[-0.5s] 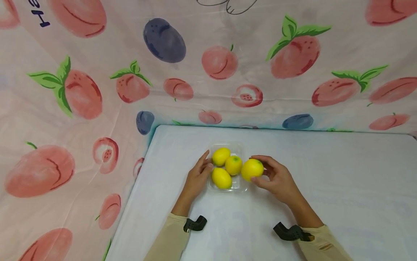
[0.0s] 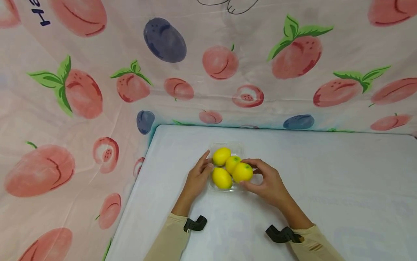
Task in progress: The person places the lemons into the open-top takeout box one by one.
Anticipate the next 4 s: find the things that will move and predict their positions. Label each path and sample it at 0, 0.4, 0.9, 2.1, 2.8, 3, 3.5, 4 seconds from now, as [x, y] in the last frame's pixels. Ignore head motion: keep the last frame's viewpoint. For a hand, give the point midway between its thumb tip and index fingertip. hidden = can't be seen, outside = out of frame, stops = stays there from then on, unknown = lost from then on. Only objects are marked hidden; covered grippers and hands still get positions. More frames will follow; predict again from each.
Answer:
yellow lemon: [242, 173] [238, 175] [237, 178] stops

